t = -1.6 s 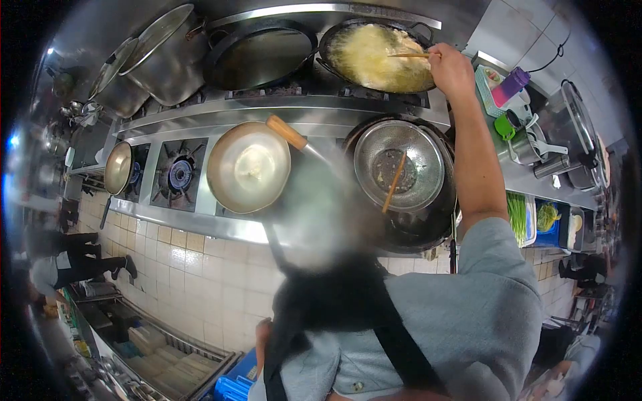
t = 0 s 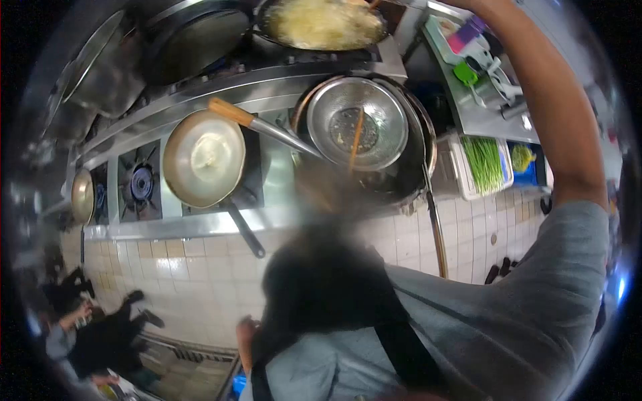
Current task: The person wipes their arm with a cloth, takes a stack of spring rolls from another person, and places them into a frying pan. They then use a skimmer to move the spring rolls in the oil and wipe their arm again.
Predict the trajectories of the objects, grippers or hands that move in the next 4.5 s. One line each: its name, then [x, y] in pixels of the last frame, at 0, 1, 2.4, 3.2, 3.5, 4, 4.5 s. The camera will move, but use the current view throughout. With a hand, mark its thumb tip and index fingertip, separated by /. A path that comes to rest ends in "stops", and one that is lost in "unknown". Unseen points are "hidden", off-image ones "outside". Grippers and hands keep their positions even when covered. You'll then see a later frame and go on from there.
wooden chopsticks: [374, 4] hidden [360, 23] [337, 29] [330, 16] [355, 21] [361, 49]
left hand: [255, 320]/[253, 315] [222, 273]/[279, 240] [236, 322]/[232, 314] [221, 294]/[227, 295] [243, 307]/[240, 303] [236, 295]/[239, 296] [242, 299]/[239, 290]
right hand: outside [136, 120]/[141, 106] [379, 5]/[383, 12] [355, 31]/[350, 33] [356, 12]/[354, 11] [373, 2]/[380, 2] [433, 29]/[432, 33]

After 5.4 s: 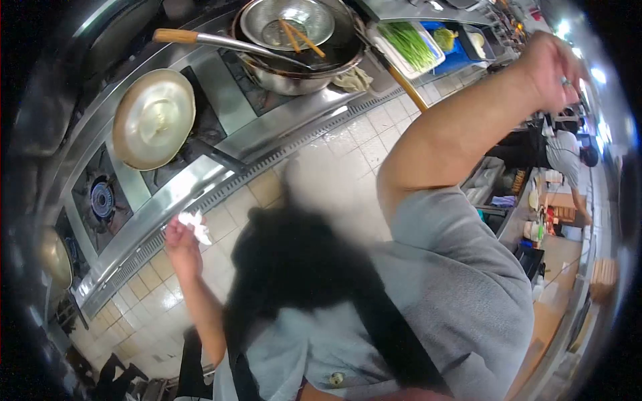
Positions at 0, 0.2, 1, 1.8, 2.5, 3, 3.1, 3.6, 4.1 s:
crumpled white tissue: [196, 227] [240, 189] [507, 209] hidden hidden hidden hidden hidden hidden
mesh skimmer with wooden handle: [379, 56] [379, 56] [379, 56] [379, 56] [405, 15] outside outside outside outside
left hand: [192, 222]/[184, 213] [233, 187]/[224, 182] [497, 207]/[504, 205] [291, 301]/[289, 302] [254, 253]/[250, 254] [296, 236]/[296, 240] [299, 231]/[302, 237] [311, 240]/[313, 245] [310, 240]/[307, 243]
right hand: [580, 97]/[586, 85] [616, 189]/[621, 187] [606, 231]/[606, 223] [425, 109]/[423, 95] [431, 84]/[433, 57] outside outside outside outside

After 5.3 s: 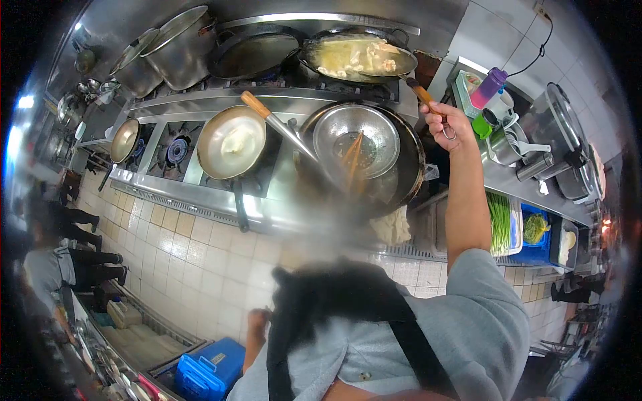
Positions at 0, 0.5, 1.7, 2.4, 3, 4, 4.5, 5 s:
mesh skimmer with wooden handle: [410, 81] [415, 75] [414, 69] [426, 205] [346, 322] [346, 322] [346, 322] hidden
left hand: [269, 310]/[268, 312] [267, 305]/[267, 312] [258, 299]/[260, 303] [236, 283]/[236, 286] [259, 290]/[257, 285] [190, 367]/[201, 359] [156, 381]/[164, 360] [154, 339]/[152, 306]
right hand: [433, 101]/[428, 105] [432, 99]/[432, 103] [415, 121]/[419, 101] [414, 291]/[431, 264] [344, 259]/[343, 231] [134, 393]/[127, 393] [114, 355]/[108, 352] [81, 309]/[76, 306]

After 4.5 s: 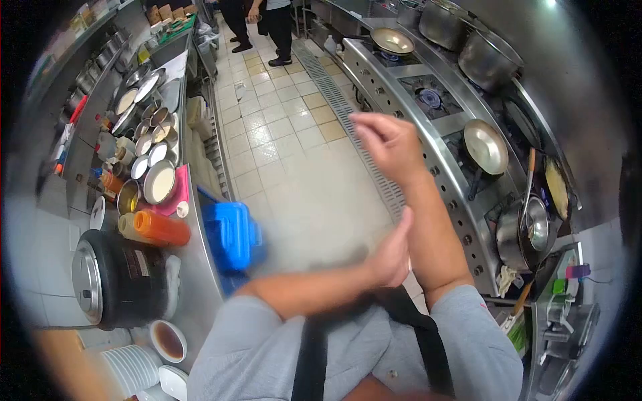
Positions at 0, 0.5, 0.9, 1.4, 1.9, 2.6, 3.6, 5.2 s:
crumpled white tissue: hidden hidden hidden hidden [402, 156] [386, 174] hidden hidden
left hand: [414, 210]/[435, 206] [462, 186]/[450, 165] [462, 171]/[456, 167] [446, 149]/[441, 144] [402, 168]/[409, 144] [381, 176]/[385, 168] [393, 165]/[396, 168] [282, 197]/[281, 196]
right hand: [362, 127]/[357, 116] [402, 68]/[399, 58] [404, 82]/[402, 76] [409, 56]/[406, 50] [439, 53]/[439, 49] [381, 60]/[381, 55] [384, 71]/[385, 66] [391, 256]/[389, 262]

